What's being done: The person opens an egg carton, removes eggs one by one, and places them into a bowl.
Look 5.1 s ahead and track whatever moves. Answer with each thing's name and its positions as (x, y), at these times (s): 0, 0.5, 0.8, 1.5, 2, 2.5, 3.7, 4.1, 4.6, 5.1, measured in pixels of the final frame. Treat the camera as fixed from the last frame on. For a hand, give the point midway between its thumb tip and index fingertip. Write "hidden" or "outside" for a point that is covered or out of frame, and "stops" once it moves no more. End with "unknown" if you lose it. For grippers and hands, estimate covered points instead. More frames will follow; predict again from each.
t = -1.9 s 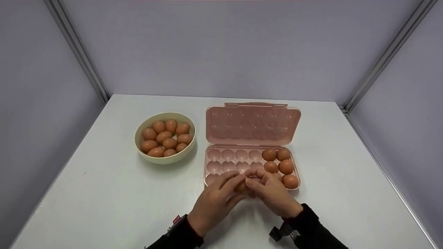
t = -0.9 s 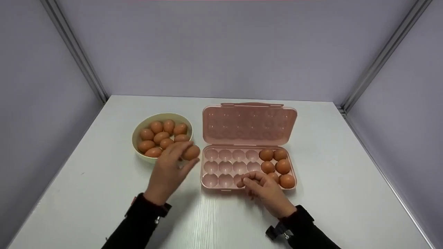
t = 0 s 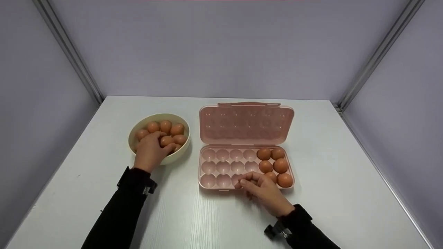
brown egg: (270, 178) (270, 178) (270, 178) (270, 178) (266, 178) (268, 172) (247, 184) (211, 162) (169, 140) (169, 142)
left hand: (170, 141) (173, 135) (176, 132) (224, 184) (226, 188) (227, 187) (252, 181) (214, 161) (169, 138) (168, 139)
right hand: (238, 183) (238, 183) (239, 183) (265, 169) (266, 173) (267, 165) (245, 175) stops

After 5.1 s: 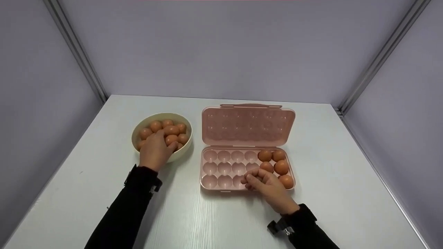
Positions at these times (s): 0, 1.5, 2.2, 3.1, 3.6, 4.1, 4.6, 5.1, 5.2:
brown egg: (267, 167) (267, 167) (266, 168) (245, 175) (236, 186) (235, 187) (235, 186) (209, 163) (194, 152)
left hand: (171, 137) (238, 189) (234, 202) (237, 185) (241, 187) (239, 188) (238, 186) (212, 162) (197, 151)
right hand: (245, 178) (244, 178) (269, 157) (247, 168) (237, 181) stops

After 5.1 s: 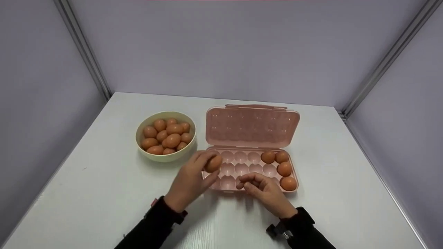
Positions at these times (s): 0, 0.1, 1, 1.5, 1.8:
brown egg: (213, 163) (198, 152) (171, 123) (159, 129) (160, 129)
left hand: (216, 162) (201, 150) (172, 122) (159, 126) (159, 127)
right hand: (241, 183) (241, 183) (241, 185) (240, 186) (255, 176)

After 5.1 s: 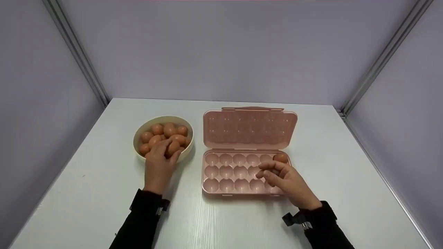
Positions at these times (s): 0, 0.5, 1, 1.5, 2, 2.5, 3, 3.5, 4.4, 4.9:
brown egg: (286, 186) (286, 186) (286, 186) (286, 186) (285, 186) (284, 186) (265, 173) (244, 194) (241, 195) (238, 192)
left hand: (175, 146) (174, 146) (174, 146) (174, 148) (174, 147) (183, 151) (204, 161) (247, 196) (248, 197) (244, 194)
right hand: (260, 172) (260, 173) (259, 173) (281, 163) (285, 179) (287, 184) (263, 172) (246, 186) stops

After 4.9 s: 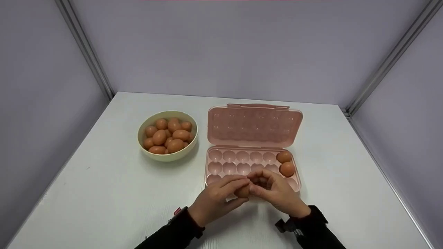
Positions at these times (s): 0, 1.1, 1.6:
brown egg: (242, 190) (182, 129) (166, 129)
left hand: (247, 191) (183, 127) (167, 128)

